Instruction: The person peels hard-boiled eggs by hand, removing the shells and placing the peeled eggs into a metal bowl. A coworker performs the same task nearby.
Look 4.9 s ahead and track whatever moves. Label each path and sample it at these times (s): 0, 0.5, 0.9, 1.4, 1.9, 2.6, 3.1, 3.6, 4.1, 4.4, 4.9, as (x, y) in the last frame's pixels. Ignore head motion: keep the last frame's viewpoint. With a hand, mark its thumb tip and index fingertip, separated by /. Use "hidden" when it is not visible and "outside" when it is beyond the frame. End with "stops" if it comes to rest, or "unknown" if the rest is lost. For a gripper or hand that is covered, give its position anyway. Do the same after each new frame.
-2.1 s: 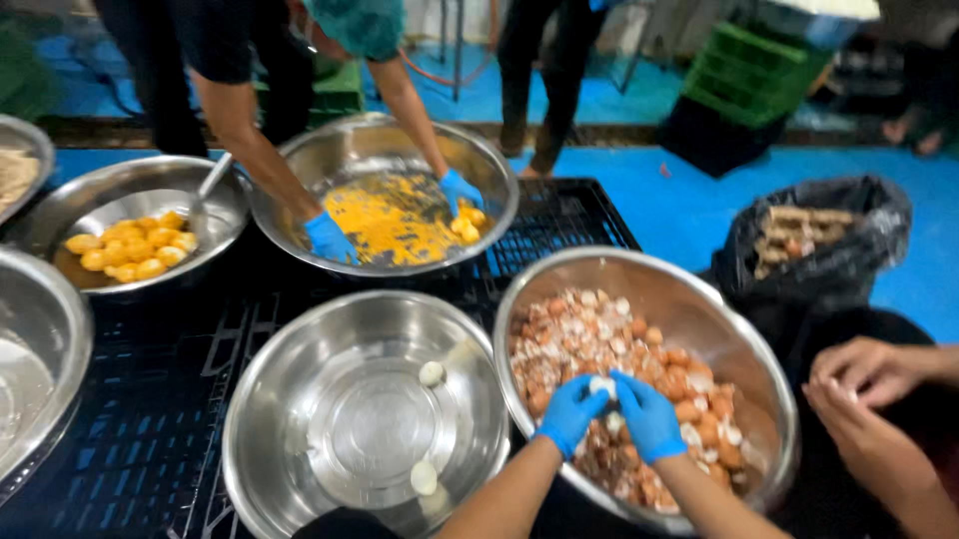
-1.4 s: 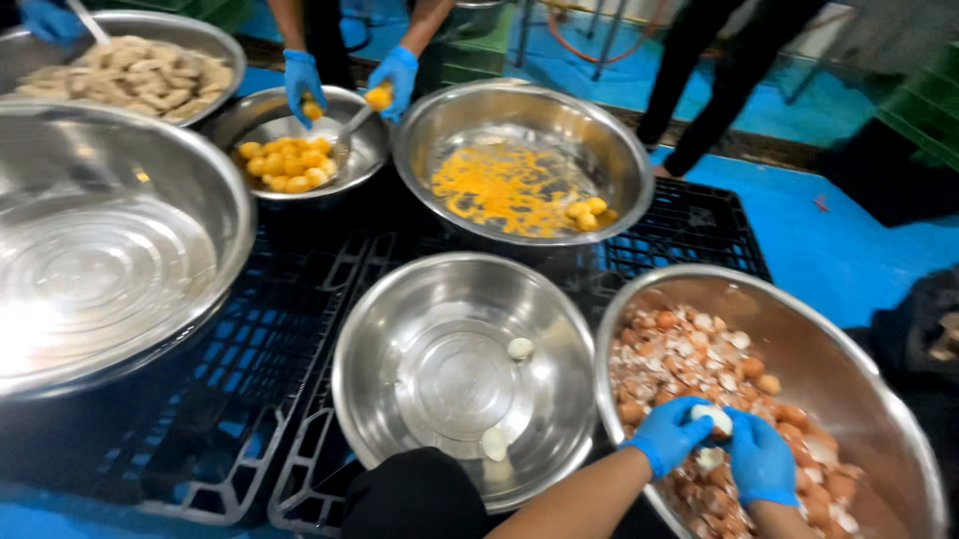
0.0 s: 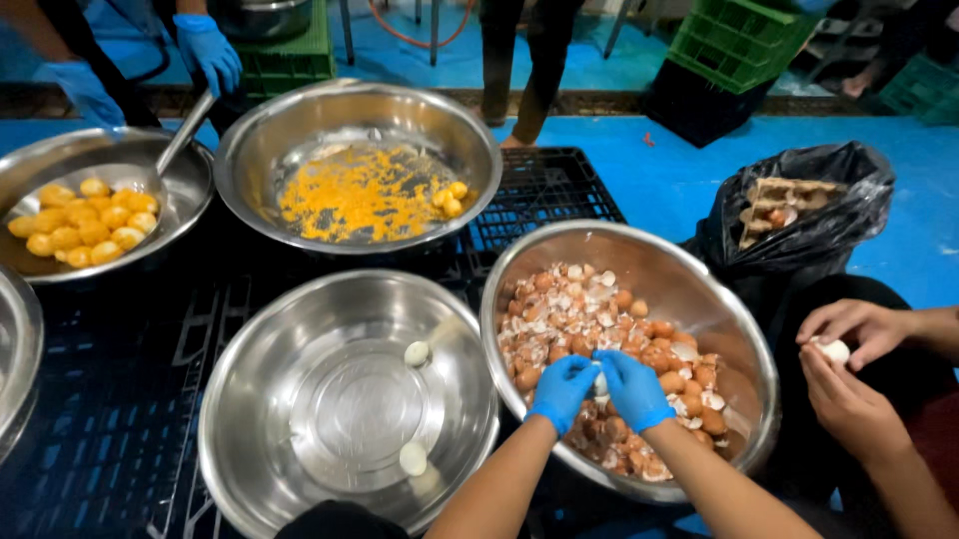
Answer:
peeled white hard-boiled egg: (601, 383) (594, 372) (581, 371) (579, 379) (587, 367) (587, 366) (574, 354) (579, 360) (584, 362) (581, 362) (569, 360)
left hand: (602, 360)/(601, 362) (582, 362)/(589, 352) (577, 363)/(579, 350) (566, 358)/(577, 361) (586, 375)/(583, 354) (589, 373)/(585, 356) (572, 358)/(574, 349) (578, 366)/(578, 351) (582, 367)/(585, 351) (582, 368)/(584, 352) (563, 355)/(570, 345)
right hand: (603, 364)/(598, 353) (605, 355)/(601, 348) (605, 360)/(604, 355) (582, 367)/(577, 352) (592, 351)/(588, 343) (607, 360)/(594, 348) (609, 361)/(600, 347) (582, 389)/(586, 344) (592, 380)/(596, 357) (590, 384)/(599, 366) (613, 368)/(614, 347)

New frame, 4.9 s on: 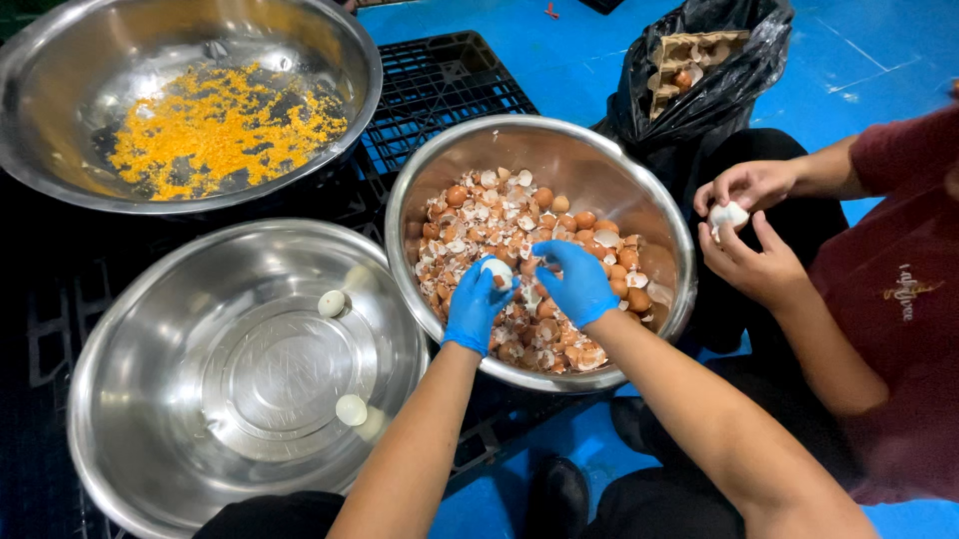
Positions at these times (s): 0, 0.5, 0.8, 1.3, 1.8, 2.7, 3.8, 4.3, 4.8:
peeled white hard-boiled egg: (496, 274) (501, 274) (510, 274) (509, 275) (513, 281) (505, 279) hidden (316, 429) (316, 429)
left hand: (488, 271)/(495, 258) (500, 275)/(504, 266) (503, 275)/(507, 263) (510, 280)/(505, 264) (500, 269)/(509, 264) (481, 264)/(511, 273) (347, 336)/(357, 341) (339, 323)/(327, 324) (400, 340)/(383, 325)
right hand: (539, 273)/(536, 252) (511, 292)/(506, 263) (521, 283)/(520, 263) (520, 286)/(517, 272) (517, 288)/(511, 269) (519, 296)/(510, 250) (551, 308)/(541, 305) (482, 318)/(470, 309) (451, 327)/(448, 299)

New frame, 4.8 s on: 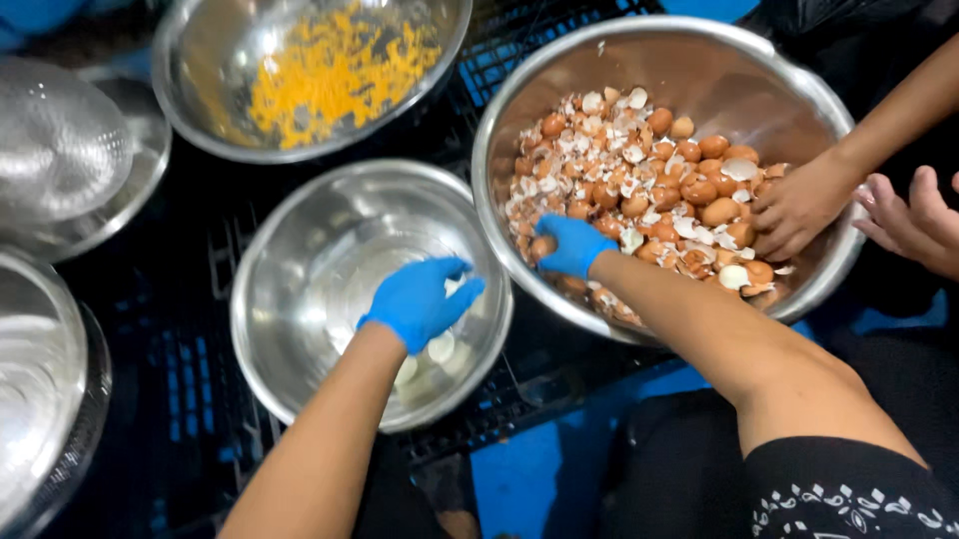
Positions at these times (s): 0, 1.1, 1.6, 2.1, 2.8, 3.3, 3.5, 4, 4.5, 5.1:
brown-shelled hard-boiled egg: (542, 246) (599, 237) (605, 226) (608, 225) (612, 223) (593, 232) (602, 232) (589, 256) (598, 234) (604, 242)
left hand: (480, 283)/(467, 266) (608, 256)/(592, 219) (584, 248)/(580, 205) (570, 242)/(558, 194) (619, 226)/(618, 204) (605, 248)/(597, 206) (588, 254)/(579, 209) (560, 255)/(565, 215) (608, 256)/(593, 216) (601, 265)/(600, 223)
right hand: (542, 267)/(541, 238) (606, 213)/(606, 225) (611, 223)/(610, 202) (594, 269)/(587, 252) (627, 188)/(616, 171) (611, 214)/(605, 201) (594, 230)/(597, 210) (585, 228)/(582, 240) (607, 203)/(600, 230) (614, 235)/(609, 220)

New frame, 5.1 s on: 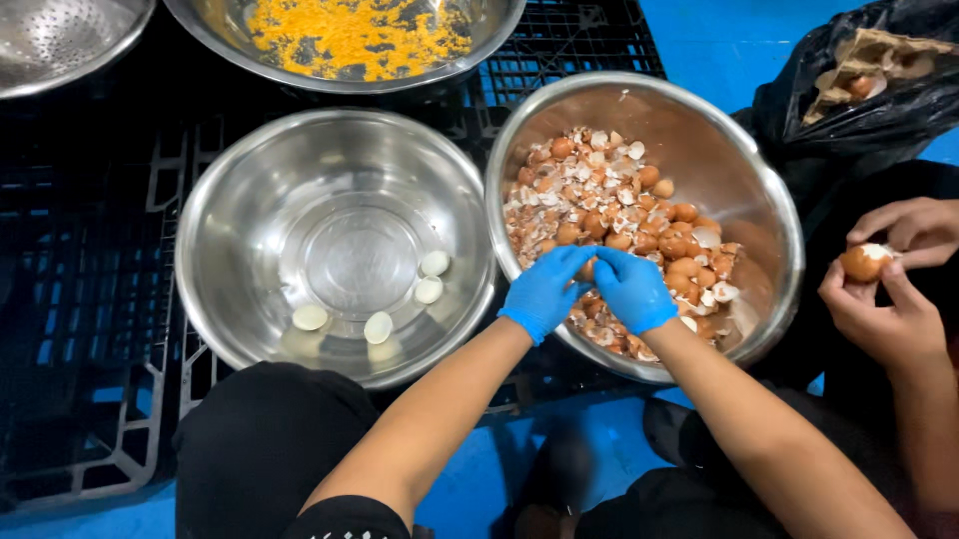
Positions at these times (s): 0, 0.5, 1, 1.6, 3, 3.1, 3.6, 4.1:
left hand: (580, 288)/(591, 249) (581, 281)/(585, 244) (572, 269)/(580, 234) (581, 274)/(581, 239) (582, 270)/(579, 237) (584, 268)/(582, 236) (578, 268)/(585, 234) (578, 245)/(582, 254)
right hand: (597, 264)/(594, 250) (600, 259)/(588, 246) (593, 253)/(584, 235) (594, 249)/(584, 242) (598, 247)/(591, 233) (600, 244)/(592, 229) (604, 240)/(603, 244) (601, 245)/(593, 248)

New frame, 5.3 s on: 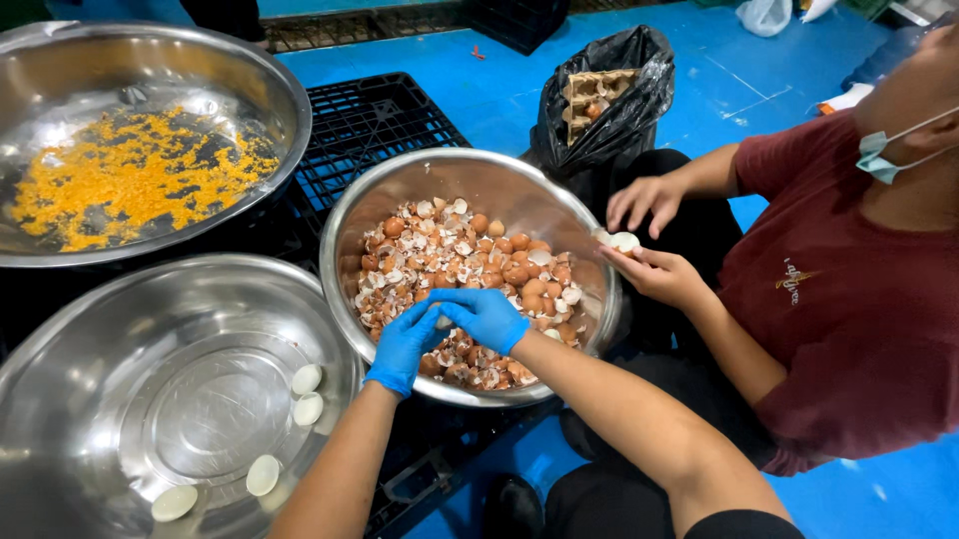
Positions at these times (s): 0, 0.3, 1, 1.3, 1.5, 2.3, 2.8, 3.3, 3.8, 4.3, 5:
left hand: (433, 311)/(440, 301) (441, 313)/(447, 307) (433, 309)/(435, 292) (445, 303)/(449, 300) (454, 303)/(456, 302) (444, 304)/(449, 294) (448, 312)/(439, 294) (447, 320)/(443, 295) (452, 315)/(442, 301) (449, 310)/(447, 293) (438, 307)/(440, 297)
right hand: (442, 309)/(434, 295) (449, 313)/(439, 302) (452, 298)/(439, 283) (453, 303)/(442, 291) (462, 302)/(451, 292) (468, 281)/(455, 283) (454, 303)/(445, 288) (453, 300)/(446, 294) (457, 315)/(444, 296) (462, 305)/(445, 291) (446, 306)/(438, 288)

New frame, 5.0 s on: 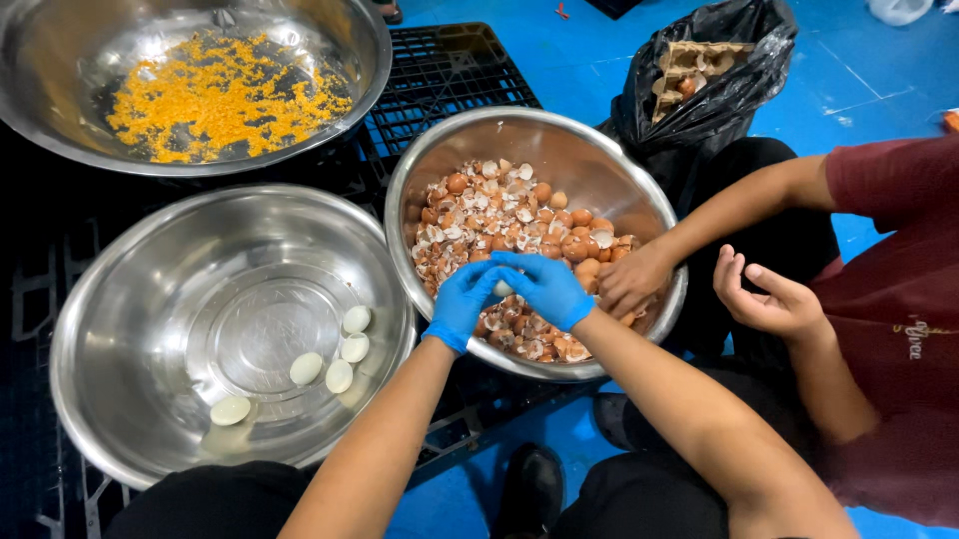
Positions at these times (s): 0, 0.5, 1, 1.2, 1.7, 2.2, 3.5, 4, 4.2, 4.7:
left hand: (494, 273)/(496, 264) (497, 277)/(499, 268) (493, 277)/(496, 261) (489, 279)/(488, 254) (506, 279)/(502, 254) (510, 275)/(507, 258) (493, 271)/(498, 267) (518, 283)/(507, 262) (524, 289)/(510, 265) (514, 288)/(509, 266)
right hand: (504, 274)/(497, 254) (509, 267)/(501, 262) (521, 250)/(512, 254) (527, 272)/(521, 261) (514, 259)/(505, 245) (522, 260)/(516, 252) (514, 259)/(505, 245) (518, 267)/(510, 258) (520, 264)/(513, 258) (525, 253)/(512, 258)

